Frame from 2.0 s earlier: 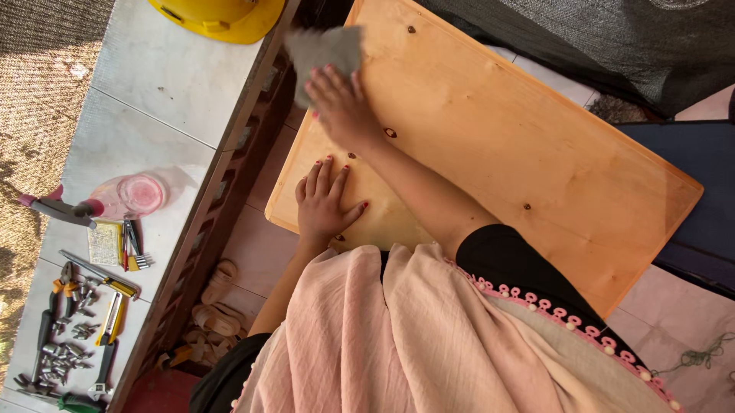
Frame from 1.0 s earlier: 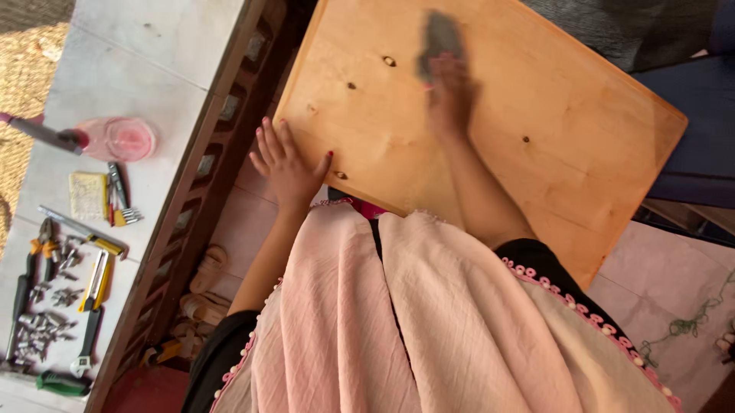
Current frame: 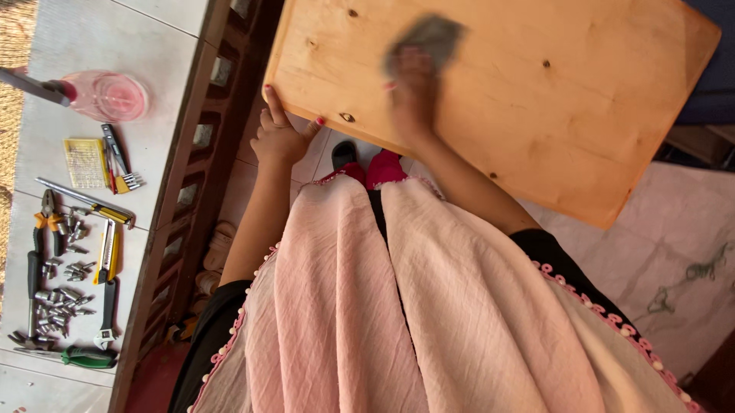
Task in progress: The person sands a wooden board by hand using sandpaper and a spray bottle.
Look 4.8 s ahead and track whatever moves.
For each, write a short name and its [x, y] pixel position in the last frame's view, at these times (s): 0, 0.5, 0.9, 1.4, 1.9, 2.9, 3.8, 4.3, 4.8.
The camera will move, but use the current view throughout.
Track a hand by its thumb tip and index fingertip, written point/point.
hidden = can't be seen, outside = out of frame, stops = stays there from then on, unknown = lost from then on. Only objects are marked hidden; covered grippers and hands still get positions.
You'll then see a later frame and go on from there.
grey sandpaper sheet: [425, 46] [479, 76] [406, 108] [534, 145] [567, 133] [529, 49] [513, 135] [452, 140] [498, 170]
left hand: [325, 122]/[265, 87] [329, 116]/[270, 75] [393, 100]/[375, 45] [410, 112]/[383, 46] [414, 138]/[383, 58] [410, 144]/[386, 54] [418, 134]/[394, 51] [369, 131]/[361, 82] [287, 72]/[263, 32]
right hand: [393, 83]/[399, 50] [455, 113]/[468, 85] [398, 155]/[395, 130] [482, 152]/[506, 133] [520, 147]/[551, 133] [473, 82]/[495, 51] [487, 164]/[504, 141] [415, 164]/[431, 144] [462, 163]/[484, 151]

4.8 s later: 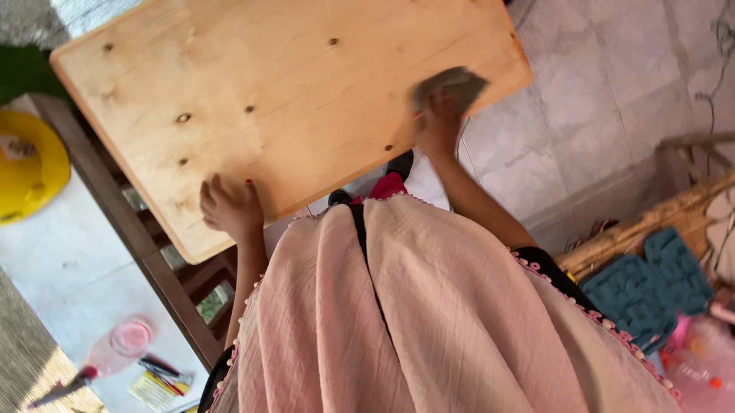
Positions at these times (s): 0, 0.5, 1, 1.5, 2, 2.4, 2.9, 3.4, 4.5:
grey sandpaper sheet: [448, 92] [357, 77] [208, 155] [200, 11] [132, 45] [139, 207] [165, 199] [182, 96] [355, 108]
left hand: [249, 182]/[214, 175] [250, 222]/[191, 227] [261, 242]/[188, 237] [259, 245]/[188, 237] [257, 247]/[186, 241] [258, 246]/[187, 238] [255, 239]/[187, 232] [243, 227]/[176, 238] [312, 160]/[270, 132]
right hand: [418, 115]/[424, 90] [364, 107]/[354, 86] [243, 164]/[219, 153] [194, 53]/[176, 27] [128, 59]/[108, 39] [161, 213]/[136, 216] [207, 208]/[184, 202] [218, 136]/[196, 116] [368, 150]/[355, 127]

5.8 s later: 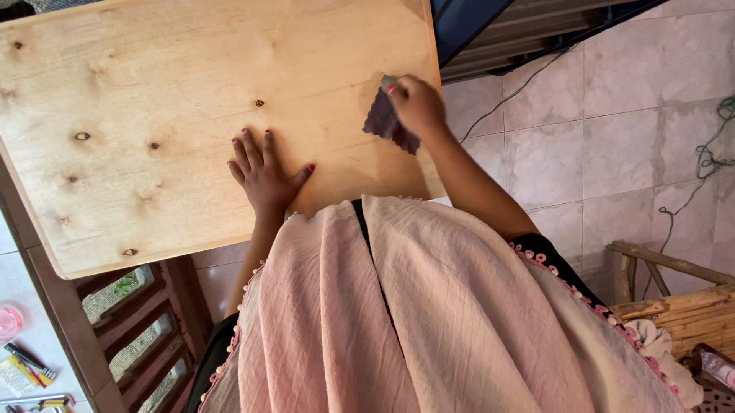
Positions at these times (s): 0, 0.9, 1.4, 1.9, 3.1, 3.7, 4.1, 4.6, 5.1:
grey sandpaper sheet: [390, 117] [300, 91] hidden hidden [477, 95] [516, 128] [442, 112] [419, 117] [474, 122]
left hand: [313, 165]/[264, 131] [313, 163]/[265, 130] [312, 161]/[264, 129] [312, 160]/[266, 127] [340, 150]/[294, 115] [299, 155]/[267, 133] [298, 153]/[257, 134] [297, 154]/[259, 135] [294, 179]/[256, 157]
right hand: [391, 90]/[396, 87] [297, 115]/[278, 102] unknown

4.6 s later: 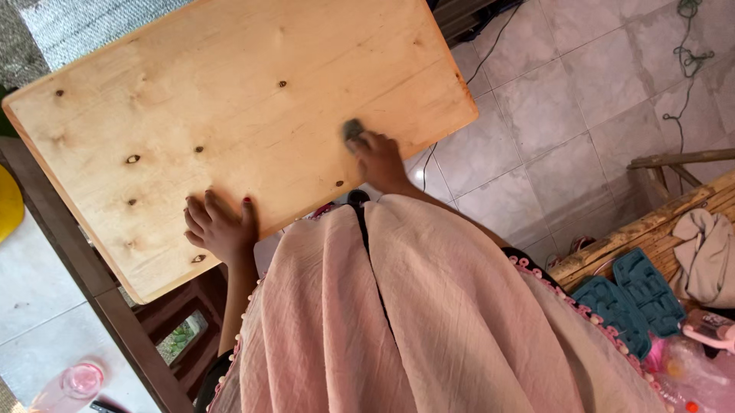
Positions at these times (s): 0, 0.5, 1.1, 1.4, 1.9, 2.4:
grey sandpaper sheet: [354, 134] [411, 122] [236, 223] [355, 140] [215, 230] [309, 137]
left hand: [248, 201]/[208, 195] [253, 225]/[211, 215] [226, 258]/[160, 247] [223, 268]/[159, 258] [229, 276]/[157, 257] [238, 279]/[165, 263]
right hand: [368, 158]/[359, 143] [404, 140]/[406, 119] [256, 234]/[239, 224] [350, 159]/[349, 135] [244, 238]/[220, 227] [311, 158]/[302, 141]

